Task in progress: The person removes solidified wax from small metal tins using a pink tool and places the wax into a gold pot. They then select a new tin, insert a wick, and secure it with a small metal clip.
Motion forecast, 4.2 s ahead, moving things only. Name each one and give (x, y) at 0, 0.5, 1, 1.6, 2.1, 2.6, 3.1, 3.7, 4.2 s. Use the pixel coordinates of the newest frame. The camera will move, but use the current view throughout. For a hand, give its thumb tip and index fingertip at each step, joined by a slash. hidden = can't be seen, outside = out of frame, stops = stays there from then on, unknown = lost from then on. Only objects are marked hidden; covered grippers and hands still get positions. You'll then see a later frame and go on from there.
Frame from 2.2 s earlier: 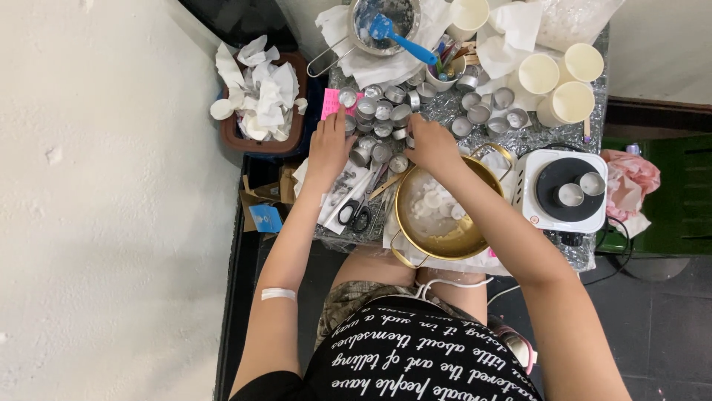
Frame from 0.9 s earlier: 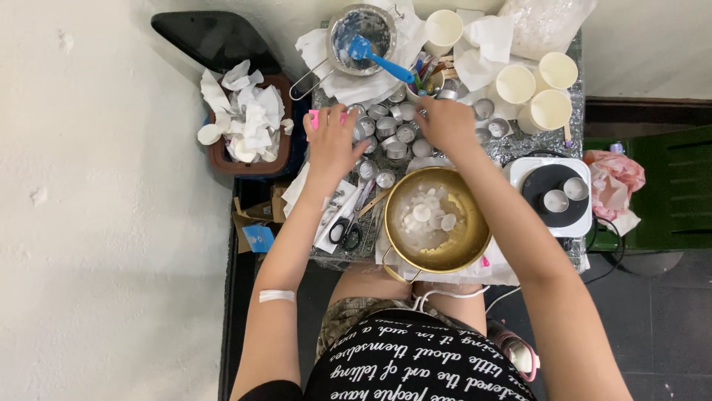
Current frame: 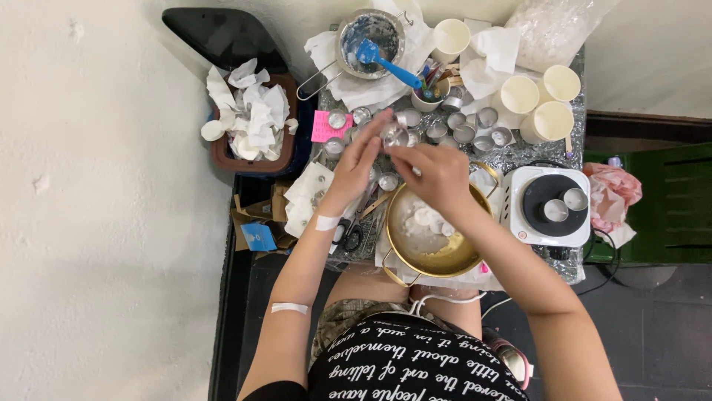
small metal tealight tin: (395, 137) (407, 179) (412, 190) (415, 199) stops
left hand: (380, 137)/(381, 110) (393, 185)/(413, 158) (400, 196)/(418, 170) (399, 203)/(422, 177) (409, 204)/(427, 176) (408, 203)/(424, 175) (403, 201)/(417, 174) (407, 201)/(424, 178) (406, 203)/(421, 179)
right hand: (396, 156)/(393, 151) (417, 195)/(418, 174) (416, 197)/(423, 187) (420, 208)/(426, 204) (431, 203)/(435, 198) (433, 199)/(436, 197) (424, 199)/(429, 199) (429, 212)/(432, 204) (426, 205)/(431, 200)

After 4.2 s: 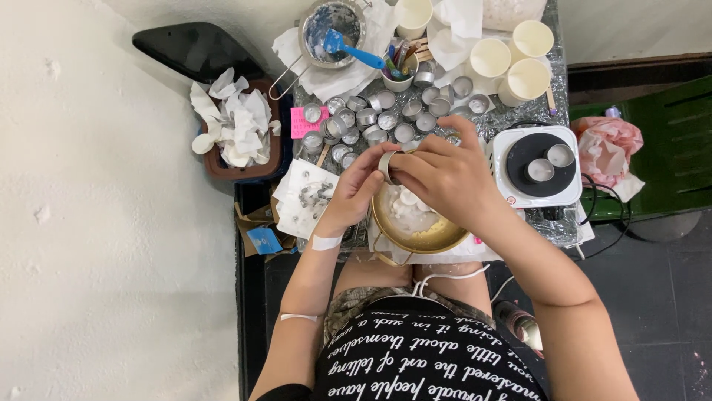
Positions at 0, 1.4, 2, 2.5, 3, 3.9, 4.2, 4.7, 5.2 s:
small metal tealight tin: (390, 167) (415, 194) (411, 196) (408, 203) (404, 208) (391, 188) (396, 189) (403, 186) (408, 174)
left hand: (383, 174)/(394, 148) (411, 199)/(430, 169) (416, 214)/(425, 182) (414, 220)/(427, 189) (409, 226)/(428, 203) (391, 201)/(409, 170) (385, 197)/(416, 158) (393, 197)/(417, 151) (405, 180)/(407, 143)
right hand: (395, 169)/(398, 163) (427, 197)/(424, 185) (422, 203)/(418, 191) (421, 212)/(415, 199) (420, 221)/(413, 207) (453, 194)/(471, 194) (456, 188)/(463, 186) (445, 183)/(437, 182) (421, 172)/(429, 169)

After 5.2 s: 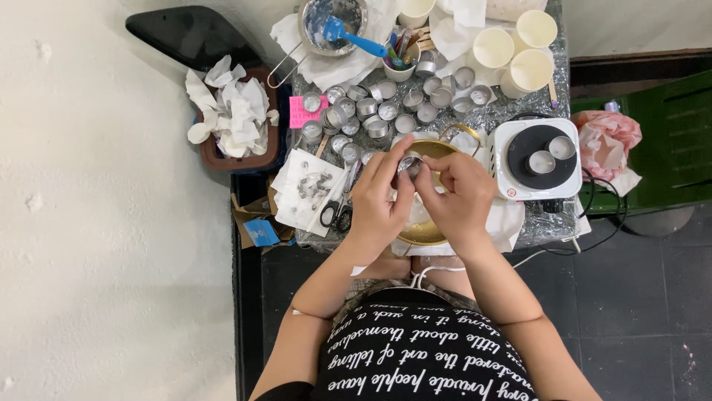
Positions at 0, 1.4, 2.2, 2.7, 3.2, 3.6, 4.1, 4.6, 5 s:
small metal tealight tin: (409, 167) (421, 181) (419, 168) (419, 164) (428, 180) (432, 194) (432, 189) (414, 177) (410, 185)
left hand: (406, 173)/(409, 135) (406, 186)/(429, 162) (416, 180)/(406, 153) (406, 169)/(404, 151) (417, 179)/(406, 168) (424, 201)/(419, 199) (429, 196)/(421, 192) (403, 166)/(398, 163) (409, 168)/(413, 166)
right hand: (422, 165)/(431, 163) (442, 183)/(453, 188) (429, 172)/(427, 152) (427, 168)/(433, 151) (435, 176)/(443, 176) (435, 193)/(443, 190) (438, 189)/(449, 186) (430, 188)/(438, 153) (426, 196)/(428, 183)

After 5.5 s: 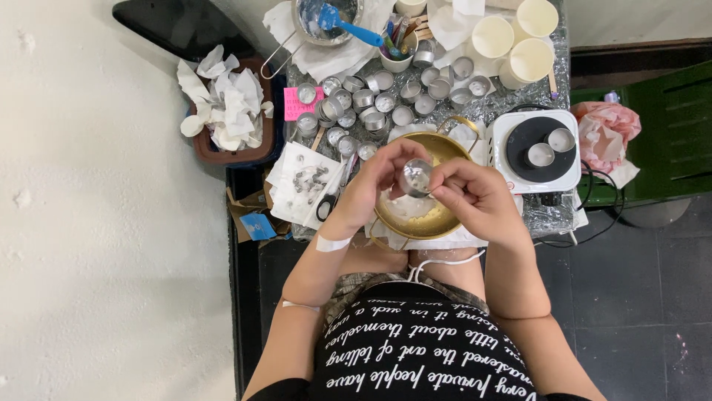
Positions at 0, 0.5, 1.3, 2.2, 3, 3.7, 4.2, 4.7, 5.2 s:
small metal tealight tin: (417, 178) (421, 196) (436, 198) (425, 212) (397, 74) hidden hidden hidden hidden
small round metal wick clip: hidden hidden hidden hidden hidden (433, 158) (421, 162) (419, 165) (418, 170)
left hand: (394, 152)/(420, 162) (431, 216)/(435, 165) (431, 215)/(428, 174) (429, 229)/(424, 199) (370, 187)/(362, 164) (427, 165)/(422, 154) (413, 172)/(415, 162) (412, 175)/(415, 168) (412, 179)/(414, 170)
right hand: (434, 194)/(432, 190) (431, 216)/(428, 208) (443, 191)/(453, 156) (439, 202)/(440, 188) (389, 82)/(396, 70) (441, 150)/(427, 120) (424, 167)/(427, 154) (423, 175)/(425, 168) (423, 178)/(427, 164)

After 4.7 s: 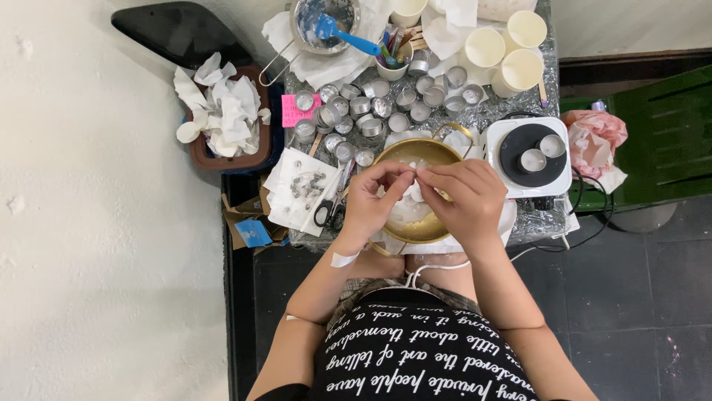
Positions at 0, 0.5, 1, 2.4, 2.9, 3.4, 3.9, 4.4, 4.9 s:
small round metal wick clip: (416, 170) (415, 175) (420, 184) hidden hidden hidden hidden (441, 153) (427, 191)
left hand: (409, 179)/(412, 173) (409, 183)/(411, 175) (416, 190)/(417, 181) (458, 179)/(459, 170) (520, 139)/(518, 137) (511, 138)/(508, 139) (515, 136)/(512, 136) (435, 156)/(442, 151) (421, 192)/(422, 189)
right hand: (421, 179)/(423, 173) (421, 183)/(425, 169) (424, 190)/(430, 177) (491, 175)/(497, 169) (619, 178)/(626, 177) (622, 180)/(628, 175) (619, 179)/(629, 174) (476, 172)/(482, 165) (432, 194)/(433, 182)

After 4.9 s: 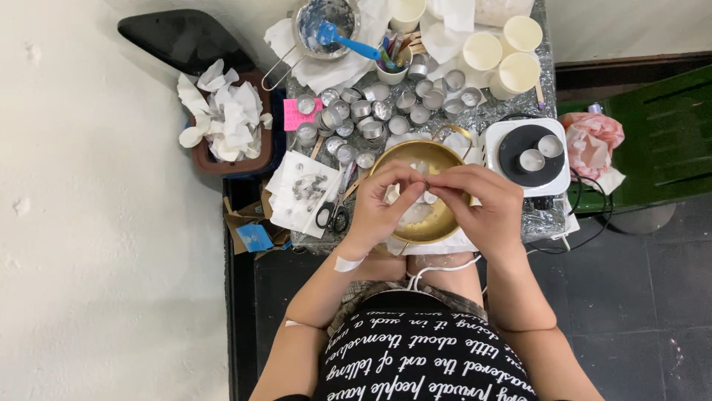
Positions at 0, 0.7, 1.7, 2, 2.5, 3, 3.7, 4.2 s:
small round metal wick clip: (427, 185) (437, 189) hidden hidden hidden hidden (401, 191) (413, 201)
pink tweezers: (346, 179) (346, 179) hidden hidden hidden (331, 169) (468, 195) (473, 210)
left hand: (421, 188)/(422, 185) (431, 194)/(429, 187) (292, 172)/(296, 171) (296, 171)/(302, 171) (320, 176)/(323, 174) (319, 171)/(323, 170) (396, 190)/(400, 185) (406, 201)/(407, 194)
right hand: (432, 187)/(433, 175) (443, 190)/(446, 180) (342, 163)/(344, 163) (353, 171)/(349, 170) (342, 165)/(345, 162) (351, 161)/(352, 160) (433, 196)/(448, 187) (436, 208)/(452, 200)

